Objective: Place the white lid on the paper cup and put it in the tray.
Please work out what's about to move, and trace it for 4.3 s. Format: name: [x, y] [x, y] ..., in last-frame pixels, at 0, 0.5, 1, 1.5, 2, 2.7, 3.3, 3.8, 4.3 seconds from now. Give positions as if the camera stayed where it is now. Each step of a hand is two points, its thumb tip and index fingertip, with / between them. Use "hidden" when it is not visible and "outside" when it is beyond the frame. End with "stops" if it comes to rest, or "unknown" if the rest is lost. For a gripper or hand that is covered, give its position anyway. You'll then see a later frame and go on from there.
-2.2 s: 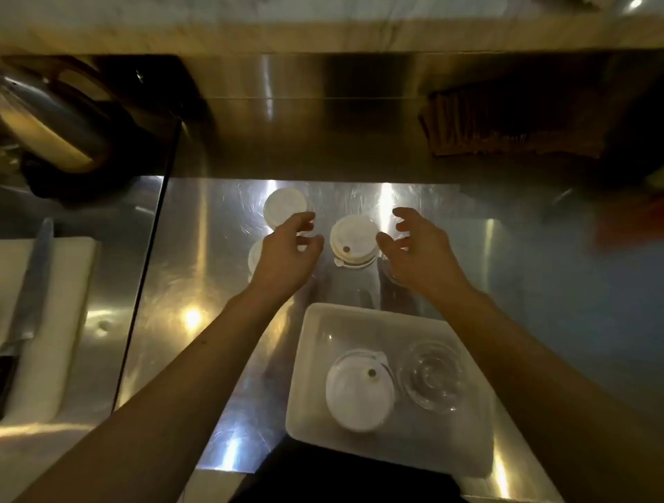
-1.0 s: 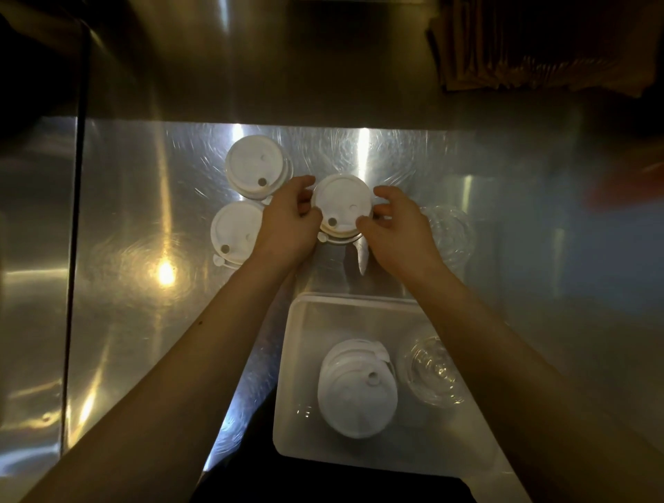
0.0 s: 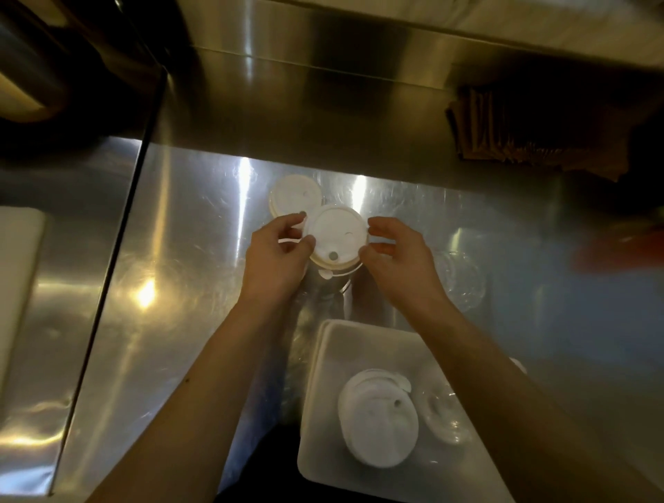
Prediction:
white sip lid: [336, 236] [304, 205] [291, 194] [295, 200] [298, 201] [299, 203] [300, 196] [299, 196] [294, 217]
left hand: [311, 233]/[301, 211] [282, 206]/[268, 191] [272, 192]/[258, 182] [276, 203]/[266, 191] [279, 202]/[269, 190] [280, 206]/[269, 192] [280, 203]/[272, 186] [275, 193]/[264, 182] [259, 225]/[250, 208]
right hand: [360, 246]/[366, 218] [327, 211]/[329, 189] [315, 193]/[315, 174] [320, 197]/[317, 179] [323, 196]/[317, 180] [320, 200]/[320, 181] [318, 195]/[323, 176] [321, 198]/[327, 184] [325, 221]/[330, 205]

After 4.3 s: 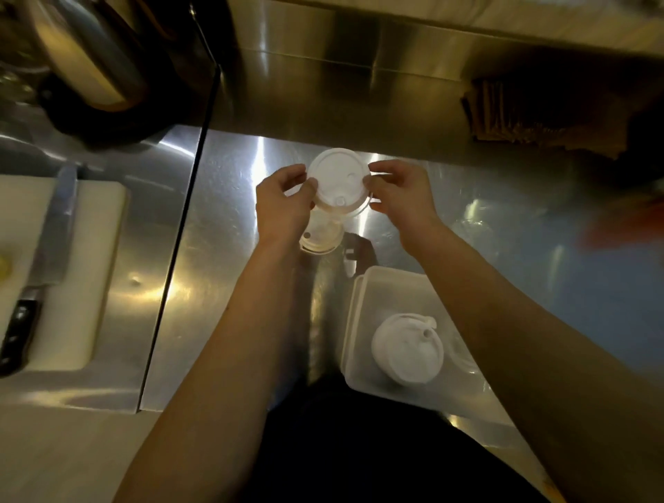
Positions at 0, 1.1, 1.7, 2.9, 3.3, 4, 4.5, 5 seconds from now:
white sip lid: [339, 179] [326, 222] [320, 224] [325, 225] [324, 226] [312, 235] [309, 241] [309, 242]
left hand: [313, 184]/[304, 172] [294, 219]/[300, 203] [296, 212]/[296, 200] [303, 214]/[308, 203] [303, 215]/[306, 202] [290, 238]/[289, 221] [284, 249]/[284, 233] [283, 247]/[280, 229]
right hand: [365, 181]/[368, 170] [348, 245]/[362, 229] [326, 242]/[346, 233] [332, 245]/[340, 238] [331, 245]/[340, 237] [326, 250]/[332, 248] [317, 260]/[333, 250] [319, 251]/[339, 234]

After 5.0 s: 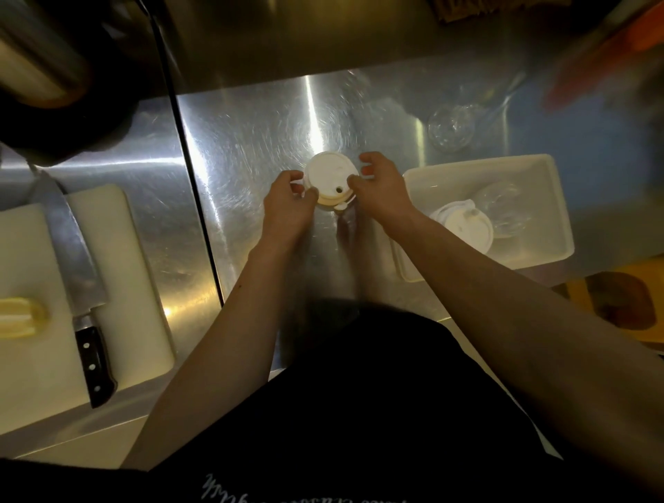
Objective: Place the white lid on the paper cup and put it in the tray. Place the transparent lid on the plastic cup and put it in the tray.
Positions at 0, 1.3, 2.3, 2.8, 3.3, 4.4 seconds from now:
transparent plastic lid: [475, 124] [475, 124] [474, 130] [456, 121] [450, 124] [450, 125]
left hand: [315, 185]/[302, 171] [472, 102]/[452, 93] [474, 121]/[457, 112] [455, 115]/[434, 103] [438, 130]/[423, 115] [444, 113]/[426, 103]
right hand: [353, 176]/[362, 155] [513, 82]/[511, 66] [495, 124]/[494, 111] [484, 117]/[479, 108] [483, 123]/[478, 129] [482, 112]/[476, 99]

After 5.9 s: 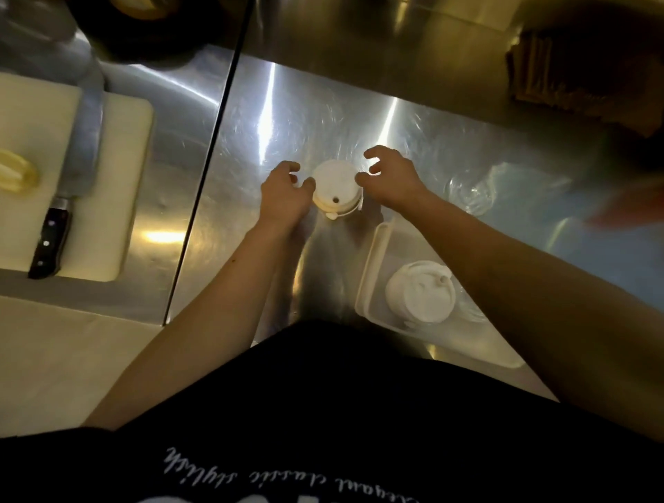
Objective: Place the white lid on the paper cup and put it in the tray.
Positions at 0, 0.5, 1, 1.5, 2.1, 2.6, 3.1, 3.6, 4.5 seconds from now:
white sip lid: [337, 184] [335, 184] [329, 185] [325, 180] [360, 176] [447, 219] [459, 263] [442, 282] [432, 294]
left hand: [312, 180]/[298, 167] [314, 187]/[302, 176] [312, 191]/[306, 187] [308, 186]/[297, 179] [336, 178]/[328, 166] [420, 218]/[409, 203] [432, 259]/[431, 249] [421, 271]/[423, 262] [413, 284]/[416, 269]
right hand: [357, 174]/[366, 153] [352, 184]/[360, 168] [347, 189]/[355, 189] [349, 184]/[351, 177] [389, 181]/[394, 170] [482, 220]/[482, 206] [487, 273]/[485, 259] [463, 297]/[463, 285] [450, 308]/[455, 291]

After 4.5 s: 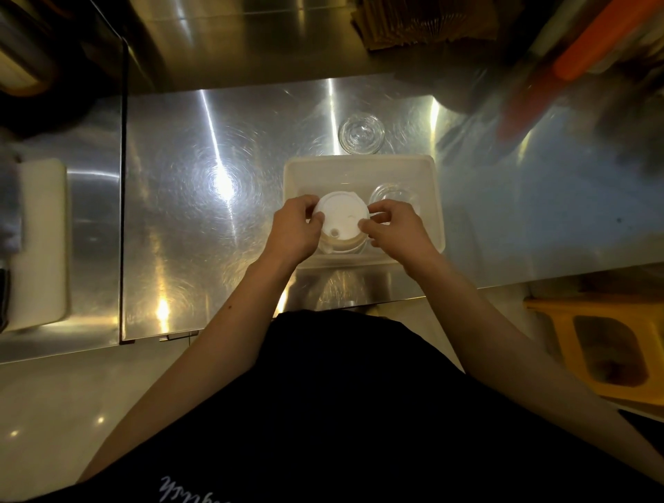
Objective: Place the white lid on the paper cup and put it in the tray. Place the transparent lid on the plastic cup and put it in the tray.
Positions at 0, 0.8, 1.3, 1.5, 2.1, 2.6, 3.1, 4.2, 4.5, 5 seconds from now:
transparent plastic lid: [361, 134] [361, 134] [361, 134] [361, 134] [361, 134] [361, 134] [362, 132] [360, 123] [363, 118] [386, 122]
left hand: [319, 211]/[321, 201] [323, 206]/[316, 191] [324, 176]/[323, 167] [331, 157]/[329, 148] [349, 115]/[340, 109] [339, 123]/[327, 118] [344, 126]/[331, 117] [337, 125]/[333, 118] [337, 123]/[337, 108] [357, 131]/[358, 115]
right hand: [361, 221]/[366, 209] [360, 217]/[368, 204] [376, 177]/[381, 162] [385, 156]/[388, 140] [391, 117]/[396, 103] [377, 125]/[388, 113] [378, 125]/[388, 114] [382, 122]/[382, 123] [390, 121]/[387, 111] [417, 132]/[416, 115]

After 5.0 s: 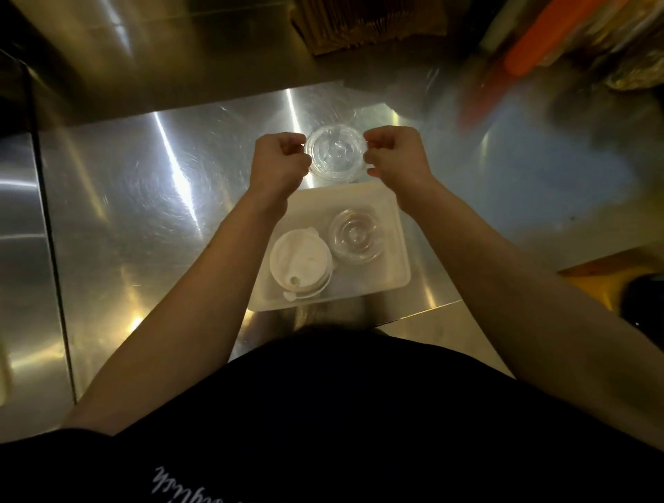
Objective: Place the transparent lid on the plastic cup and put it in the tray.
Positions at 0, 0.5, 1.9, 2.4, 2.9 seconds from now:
transparent plastic lid: [336, 151] [366, 198] [359, 234] [358, 236] [359, 240]
left hand: [306, 166]/[306, 146] [330, 206]/[331, 181] [333, 218]/[341, 206] [336, 217]/[341, 203] [339, 208]/[341, 197]
right hand: [370, 160]/[368, 139] [398, 210]/[394, 187] [366, 256]/[375, 235] [364, 255]/[375, 236] [381, 239]/[389, 213]

